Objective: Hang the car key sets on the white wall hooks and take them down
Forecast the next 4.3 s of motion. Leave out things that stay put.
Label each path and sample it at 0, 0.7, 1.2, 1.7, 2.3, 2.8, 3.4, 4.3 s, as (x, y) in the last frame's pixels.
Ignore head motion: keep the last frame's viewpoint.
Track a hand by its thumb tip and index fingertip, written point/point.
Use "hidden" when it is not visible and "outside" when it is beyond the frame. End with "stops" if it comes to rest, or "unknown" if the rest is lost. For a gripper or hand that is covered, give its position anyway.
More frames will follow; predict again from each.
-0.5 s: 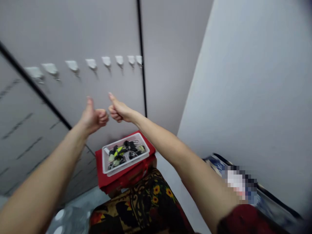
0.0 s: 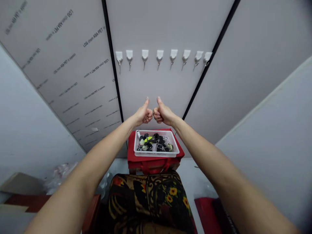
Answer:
black car key with silver clasp: hidden hidden (155, 133) (140, 119) (126, 93) (123, 83) stops
left hand: (147, 99)/(150, 116) (149, 138)/(148, 139) (157, 137)/(157, 127) (140, 116)/(140, 116) (123, 83)/(127, 87) (119, 72)/(121, 76) (119, 90)/(118, 88) (151, 125)/(152, 128)
right hand: (158, 99)/(158, 113) (162, 137)/(160, 137) (158, 131)/(158, 134) (145, 122)/(144, 125) (122, 77)/(120, 75) (119, 69)/(119, 69) (158, 134)/(157, 134) (157, 130)/(154, 131)

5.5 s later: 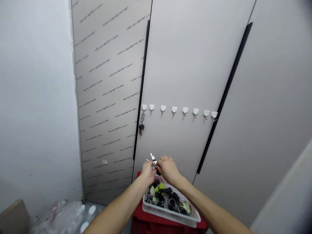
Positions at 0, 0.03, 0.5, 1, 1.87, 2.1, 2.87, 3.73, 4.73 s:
short bunch of black-headed keys: (155, 163) (154, 164) (152, 121) (151, 119) stops
small pair of black keys: hidden hidden hidden hidden (168, 190) (171, 187) (166, 169) (162, 118) (162, 122)
right hand: (158, 164)/(158, 166) (158, 162)/(158, 164) (153, 116)/(152, 117) (154, 116)/(152, 116) (175, 195)/(174, 193) (179, 190)/(176, 188) (173, 165)/(172, 167) (163, 113)/(162, 116) (174, 197)/(171, 200)

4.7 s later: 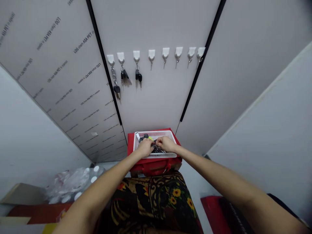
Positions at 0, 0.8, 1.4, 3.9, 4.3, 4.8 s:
black key bunch with silver chain clip: (156, 147) (156, 127) (154, 118) (150, 84) stops
key bunch with round greenish charm: (168, 148) (168, 148) (168, 148) hidden (165, 138) (166, 124)
left hand: (152, 148)/(155, 146) (152, 131)/(152, 127) (151, 123)/(152, 123) (184, 156)/(192, 153) (162, 145)/(161, 138) (161, 129)/(162, 129)
right hand: (159, 144)/(157, 146) (160, 122)/(162, 123) (160, 117)/(161, 117) unknown

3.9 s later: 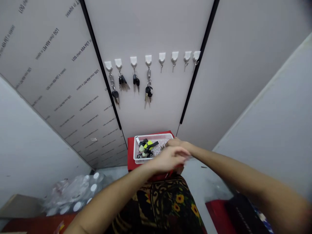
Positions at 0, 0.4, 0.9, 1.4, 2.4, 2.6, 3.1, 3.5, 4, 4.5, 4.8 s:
key bunch with round greenish charm: hidden (166, 142) (165, 128) (160, 117) (160, 84) stops
keys with black strap and neon tag: (147, 146) (147, 146) (147, 146) (147, 146) (147, 146) (147, 146) (144, 147) (147, 140) (163, 124) (168, 114) (163, 117)
black keys on a metal ring: hidden hidden hidden hidden hidden hidden hidden (158, 147) (164, 141) (171, 134) (167, 135)
left hand: (186, 162)/(193, 158) (163, 150)/(161, 142) (160, 133)/(162, 133) (162, 106)/(163, 106) (147, 122)/(149, 119) (143, 143)/(145, 141) (148, 150)/(148, 147) (150, 138)/(152, 135) (163, 120)/(165, 117) (167, 126)/(166, 120) (162, 124)/(163, 126)

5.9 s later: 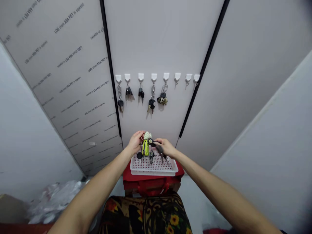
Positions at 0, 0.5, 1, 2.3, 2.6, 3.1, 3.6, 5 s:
keys with black strap and neon tag: (147, 142) (144, 140) (148, 138) (172, 118) (174, 112) (174, 114) (171, 115) (171, 115)
black keys on a metal ring: (160, 150) (161, 153) (164, 164) (164, 164) (164, 164) (164, 164) (162, 162) (185, 92)
left hand: (145, 132)/(145, 134) (141, 131)/(140, 134) (145, 126)/(146, 128) (181, 94)/(182, 98) (179, 92)/(180, 95) (176, 103)/(175, 97) (152, 154)/(153, 151) (185, 99)/(182, 93)
right hand: (153, 144)/(151, 145) (160, 154)/(157, 156) (154, 146)/(152, 144) (183, 84)/(185, 83) (179, 79)/(179, 79) (182, 83)/(179, 83) (163, 163)/(165, 162) (189, 86)/(188, 87)

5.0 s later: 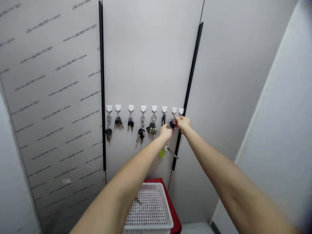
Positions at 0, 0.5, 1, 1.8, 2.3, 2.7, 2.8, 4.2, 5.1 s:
black car key with silver clasp: (109, 130) (109, 130) (109, 130) (109, 130) (109, 130) (109, 130) (109, 130) (108, 126) (116, 139)
small pair of black keys: (131, 123) (131, 123) (131, 123) (131, 123) (131, 123) (131, 123) (131, 123) (128, 122) (132, 170)
pair of black-headed car keys: (138, 201) (138, 201) (118, 201) (180, 125) stops
left hand: (171, 132)/(169, 125) (137, 167)/(141, 161) (117, 196)/(123, 192) (180, 131)/(177, 123) (180, 132)/(178, 125) (164, 149)/(162, 142) (149, 155)/(145, 143) (109, 129)/(107, 127) (115, 135)/(118, 136)
right hand: (175, 119)/(174, 120) (168, 142)/(168, 136) (126, 196)/(126, 198) (184, 120)/(183, 121) (184, 118)/(182, 119) (178, 133)/(177, 128) (160, 151)/(161, 138) (125, 122)/(129, 121) (134, 167)/(135, 168)

